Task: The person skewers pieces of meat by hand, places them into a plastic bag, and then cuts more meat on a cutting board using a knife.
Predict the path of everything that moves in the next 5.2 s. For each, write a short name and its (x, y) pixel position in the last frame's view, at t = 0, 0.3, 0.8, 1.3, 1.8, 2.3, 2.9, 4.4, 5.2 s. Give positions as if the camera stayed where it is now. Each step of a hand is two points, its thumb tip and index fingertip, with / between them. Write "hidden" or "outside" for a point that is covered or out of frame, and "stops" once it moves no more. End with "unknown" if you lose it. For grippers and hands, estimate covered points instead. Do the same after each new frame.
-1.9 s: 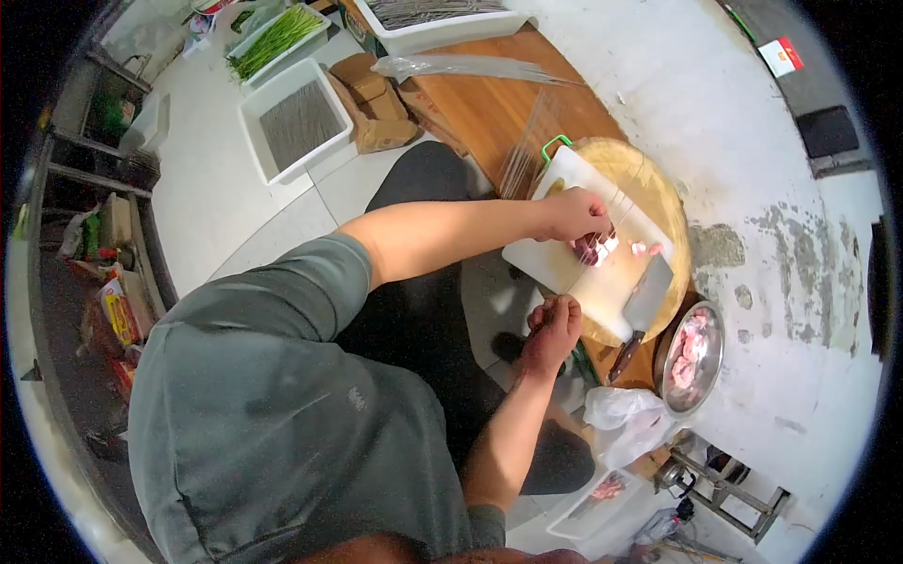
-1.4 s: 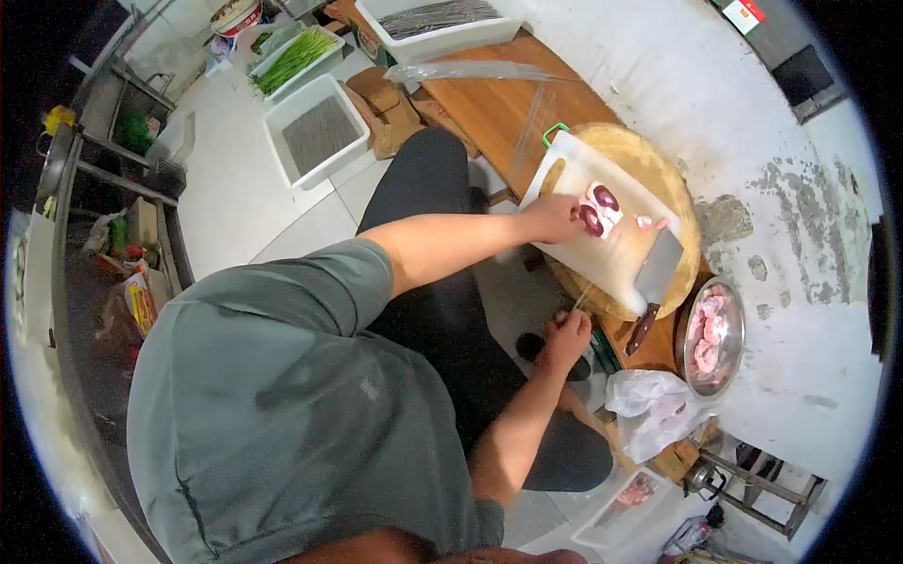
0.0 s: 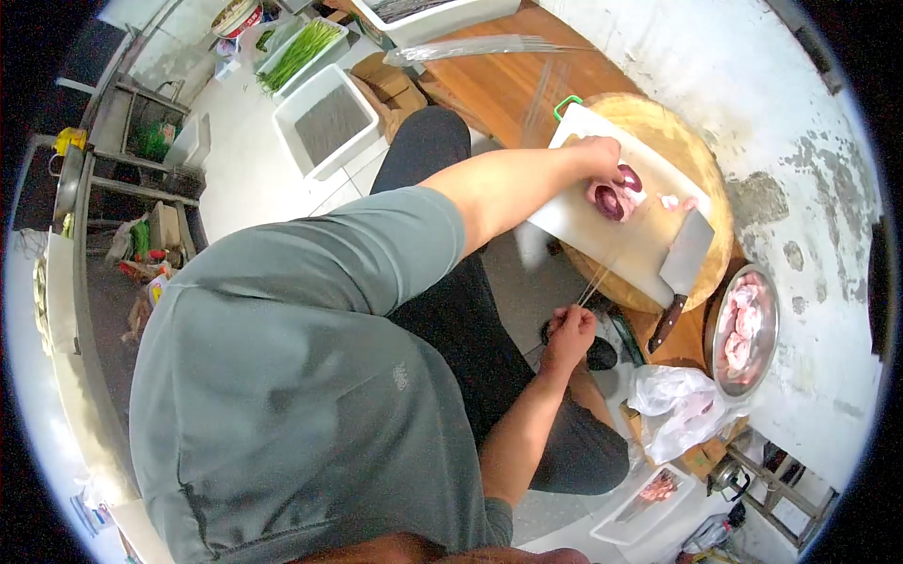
left hand: (620, 184)/(608, 163) (611, 184)/(609, 166) (608, 202)/(611, 194) (615, 201)/(615, 195) (603, 214)/(611, 204) (602, 213)/(615, 208) (625, 179)/(625, 170) (604, 211)/(612, 206) (610, 213)/(619, 201)
right hand: (575, 304)/(572, 309) (573, 308)/(569, 313) (577, 311)/(573, 312) (569, 312)/(565, 313) (563, 319)/(561, 318) (554, 321)/(552, 320) (555, 324)/(553, 324) (565, 321)/(562, 321) (568, 319)/(562, 320)

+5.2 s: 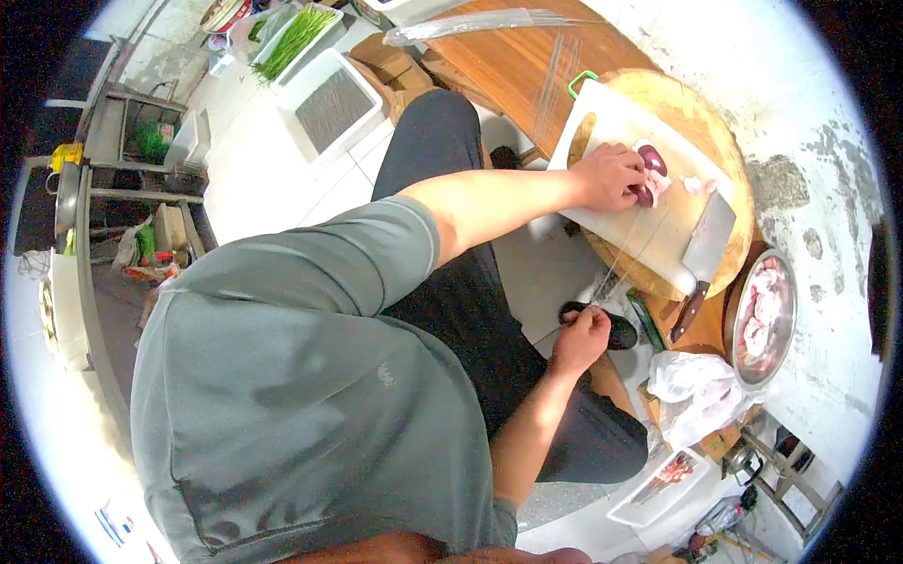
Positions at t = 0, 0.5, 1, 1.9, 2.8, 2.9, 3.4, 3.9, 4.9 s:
split kidney with white fat: (649, 176) (653, 175) (653, 166) (646, 179) (636, 182) stops
cleaver with wooden handle: (707, 247) (707, 247) (707, 247) (702, 254) (667, 228) (665, 224) (656, 211) (658, 205) (693, 204)
pair of thin metal skewers: (612, 274) (674, 290) (725, 306) (707, 270) (683, 225) (681, 218) (670, 202) (667, 200) (708, 210)
left hand: (633, 197)/(641, 185) (646, 195)/(651, 182) (650, 152)/(640, 153) (650, 185)/(647, 168) (647, 180)/(630, 167) (649, 180)/(630, 169) (653, 180)/(630, 169) (651, 179)/(632, 170) (643, 175)/(632, 167)
right hand: (589, 308)/(584, 308) (622, 321)/(621, 319) (702, 313)/(698, 326) (675, 292)/(671, 293) (621, 277)/(643, 269) (620, 276)/(647, 268) (608, 269)/(638, 257) (610, 260)/(635, 257) (661, 237)/(670, 239)

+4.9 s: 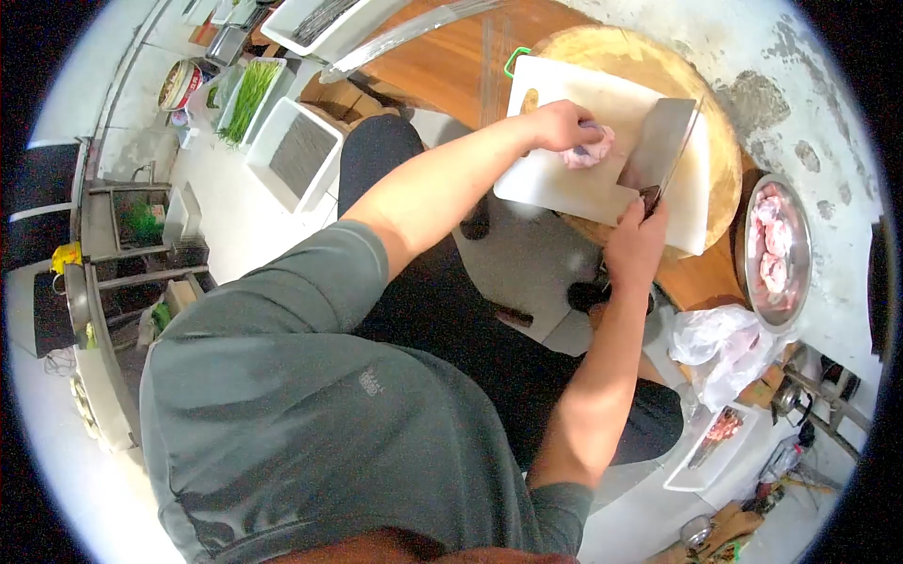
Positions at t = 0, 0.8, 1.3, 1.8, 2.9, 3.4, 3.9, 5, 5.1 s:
split kidney with white fat: (590, 147) (592, 147) (594, 148) (595, 147) (590, 144) (593, 146) (594, 147) (548, 116) (548, 117)
cleaver with wooden handle: (659, 152) (621, 181) (616, 182) (616, 179) (629, 173) (628, 173) (616, 170) (610, 134) (625, 142)
pair of thin metal skewers: (677, 154) (647, 166) (642, 168) hidden (654, 170) (649, 178) hidden hidden hidden
left hand: (600, 137)/(588, 132) (603, 141)/(587, 134) (605, 137)/(592, 133) (610, 140)/(594, 136) (601, 130)/(589, 127) (602, 135)/(587, 132) (601, 136)/(593, 140) (559, 104)/(550, 103) (558, 104)/(549, 105)
right hand: (633, 198)/(646, 196) (597, 237)/(613, 234) (592, 244)/(605, 241) (606, 232)/(603, 234) (595, 225)/(605, 224) (590, 220)/(597, 222) (584, 217)/(591, 220) (624, 222)/(641, 205) (626, 212)/(643, 196)

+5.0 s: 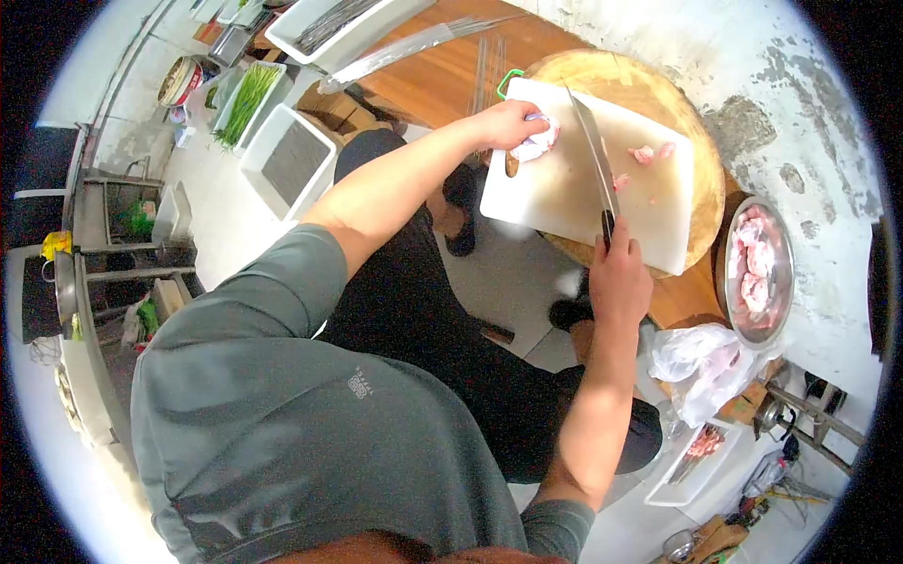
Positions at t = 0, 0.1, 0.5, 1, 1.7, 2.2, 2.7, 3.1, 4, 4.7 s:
split kidney with white fat: (536, 138) (536, 139) (540, 145) (543, 147) (577, 150) (578, 154) (578, 156) (563, 169) (565, 171) (569, 175)
cleaver with wooden handle: (594, 158) (609, 165) (650, 181) (675, 203) (688, 201) (685, 199) stops
pair of thin metal skewers: hidden hidden hidden hidden hidden hidden hidden hidden (634, 212) (626, 169)
left hand: (547, 126)/(539, 125) (546, 126)/(538, 127) (549, 136)/(542, 134) (553, 136)/(541, 136) (587, 152)/(576, 142) (575, 163)/(572, 136) (570, 184)/(570, 168) (545, 205)/(556, 175) (570, 147)/(571, 138) (575, 154)/(584, 152)
right hand: (604, 243)/(622, 226) (607, 233)/(624, 218) (658, 234)/(646, 237) (678, 252)/(662, 258) (692, 244)/(692, 257) (695, 248)/(694, 260) (694, 254)/(686, 272) (695, 256)/(685, 269) (580, 219)/(579, 232) (575, 196)/(586, 207)

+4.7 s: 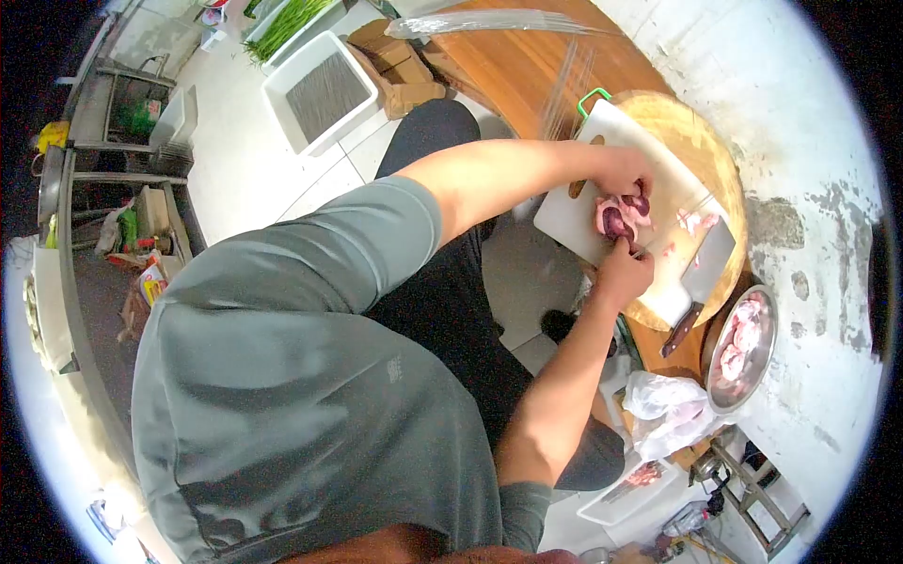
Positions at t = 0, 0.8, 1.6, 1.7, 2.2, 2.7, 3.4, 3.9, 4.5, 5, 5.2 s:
pair of thin metal skewers: (677, 233) (681, 214) (667, 247) (659, 260) (612, 279) (613, 285) (608, 295) (605, 309) (596, 310) stops
left hand: (636, 198)/(642, 198) (634, 213)/(642, 204) (630, 218)/(638, 214) (619, 236)/(634, 225) (614, 236)/(636, 225) (622, 239)/(644, 230) (630, 242)/(649, 229) (613, 237)/(627, 230) stops
right hand: (624, 238)/(629, 251) (628, 234)/(634, 243) (638, 254)/(633, 263) (632, 274)/(621, 279) (588, 302)/(585, 299) (589, 307)/(589, 307) (587, 316)/(588, 319) (581, 333)/(578, 332) (571, 348)/(571, 344) stops

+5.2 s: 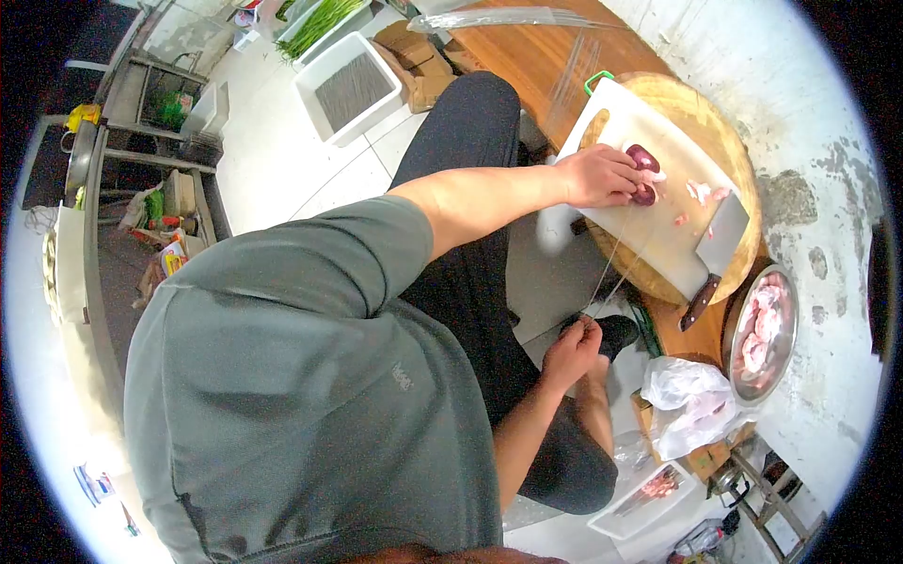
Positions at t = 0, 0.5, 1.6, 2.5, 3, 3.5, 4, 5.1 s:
split kidney with white fat: (643, 175) (643, 175) (643, 171) (652, 162) (643, 166) (638, 170) (637, 156) (648, 167)
cleaver with wooden handle: (720, 241) (720, 241) (720, 241) (721, 236) (721, 246) (730, 246) (732, 223) (685, 215)
pair of thin metal skewers: (610, 278) (609, 279) (737, 302) hidden hidden hidden hidden hidden
left hand: (626, 201)/(633, 191) (626, 200)/(635, 191) (640, 188)/(648, 158) (643, 198)/(646, 177) (650, 156)/(638, 139) (655, 176)/(661, 169) (696, 208)/(692, 187) (630, 188)/(638, 151)
right hand: (579, 323)/(579, 320) (580, 321)/(582, 317) (715, 334)/(716, 334) (706, 275)/(714, 283) (711, 290)/(718, 293) (704, 293)/(718, 294) (709, 264)/(720, 266) (678, 270)/(694, 265)

